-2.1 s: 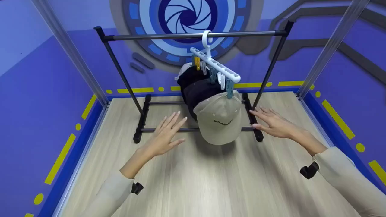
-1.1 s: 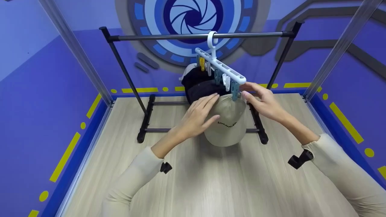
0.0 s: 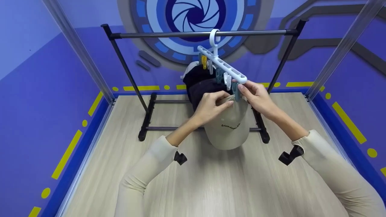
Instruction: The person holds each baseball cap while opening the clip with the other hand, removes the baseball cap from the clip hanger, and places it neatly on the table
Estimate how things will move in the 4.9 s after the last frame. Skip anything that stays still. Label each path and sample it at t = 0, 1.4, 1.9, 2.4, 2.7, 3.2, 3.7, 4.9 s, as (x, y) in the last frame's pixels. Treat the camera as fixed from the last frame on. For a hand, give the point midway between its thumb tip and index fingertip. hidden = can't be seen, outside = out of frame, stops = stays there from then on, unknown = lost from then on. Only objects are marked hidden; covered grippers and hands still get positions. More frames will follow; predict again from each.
beige baseball cap: (227, 123) (228, 128) (226, 129) (226, 131) (224, 134) (222, 134) (219, 138) (196, 150)
left hand: (234, 103) (236, 104) (234, 105) (234, 109) (234, 113) (230, 115) (227, 118) (197, 133)
right hand: (238, 86) (238, 88) (238, 88) (239, 88) (239, 88) (240, 86) (241, 89) (255, 109)

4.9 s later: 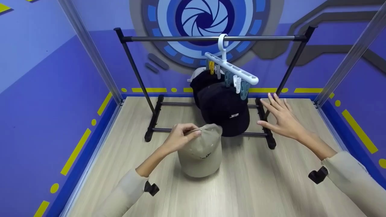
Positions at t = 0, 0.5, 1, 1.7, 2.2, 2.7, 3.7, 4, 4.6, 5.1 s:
beige baseball cap: (201, 151) (180, 150) (174, 152) (162, 150) (159, 150) (149, 148) stops
navy cap with white R logo: (226, 110) (226, 110) (226, 110) (226, 110) (226, 110) (226, 110) (226, 110) (229, 112) (229, 113) (231, 118)
left hand: (203, 135) (182, 135) (165, 134) (147, 136) (142, 136) (152, 124) (212, 113) (225, 104) (229, 100) (231, 99)
right hand: (261, 114) (265, 118) (265, 120) (266, 123) unknown

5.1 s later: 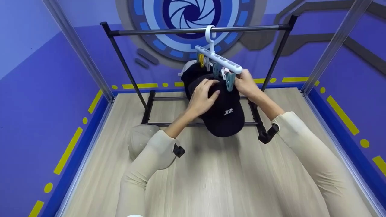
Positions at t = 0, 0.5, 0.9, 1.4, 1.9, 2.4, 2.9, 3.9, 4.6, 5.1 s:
navy cap with white R logo: (222, 108) (217, 107) (220, 108) (217, 109) (218, 108) (216, 107) (214, 108) (211, 113) (209, 119) (204, 122)
left hand: (221, 89) (219, 87) (222, 87) (219, 88) (219, 89) (220, 90) (220, 90) (221, 93) (221, 97) (216, 101)
right hand: (228, 73) (226, 77) (229, 77) (224, 78) (223, 78) (223, 80) (223, 80) (223, 78) (224, 77) (228, 73)

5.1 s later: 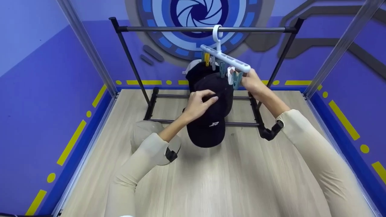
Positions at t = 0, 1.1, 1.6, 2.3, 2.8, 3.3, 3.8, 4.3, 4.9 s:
navy cap with white R logo: (206, 120) (190, 128) (179, 131) (175, 135) (174, 139) (173, 140) (179, 141) stops
dark gray Colorado cap: (216, 84) (216, 84) (216, 84) (216, 84) (216, 84) (216, 84) (216, 84) (216, 84) (226, 90)
left hand: (219, 99) (199, 109) (183, 115) (164, 122) (159, 128) (156, 131) (168, 119) (192, 104) (212, 89)
right hand: (232, 73) (249, 87) (257, 89) (261, 92) (263, 94) (264, 96) (262, 97) (255, 95) (248, 90)

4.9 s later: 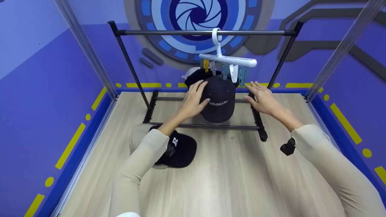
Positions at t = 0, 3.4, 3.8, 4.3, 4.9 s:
dark gray Colorado cap: (218, 99) (215, 111) (215, 116) (212, 119) (208, 121)
left hand: (210, 92) (224, 88) (227, 95) (225, 97) (219, 100)

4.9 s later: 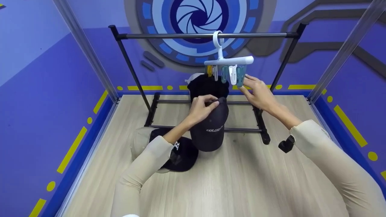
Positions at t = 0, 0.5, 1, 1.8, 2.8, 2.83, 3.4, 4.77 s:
dark gray Colorado cap: (210, 125) (203, 129) (198, 139) (191, 146) (183, 152) stops
left hand: (221, 104) (212, 109) (203, 118) (184, 128) (166, 140) (166, 141) (174, 128) (210, 83)
right hand: (239, 86) (246, 91) (251, 97) (252, 101) (252, 105) (252, 105) (251, 107) (233, 88)

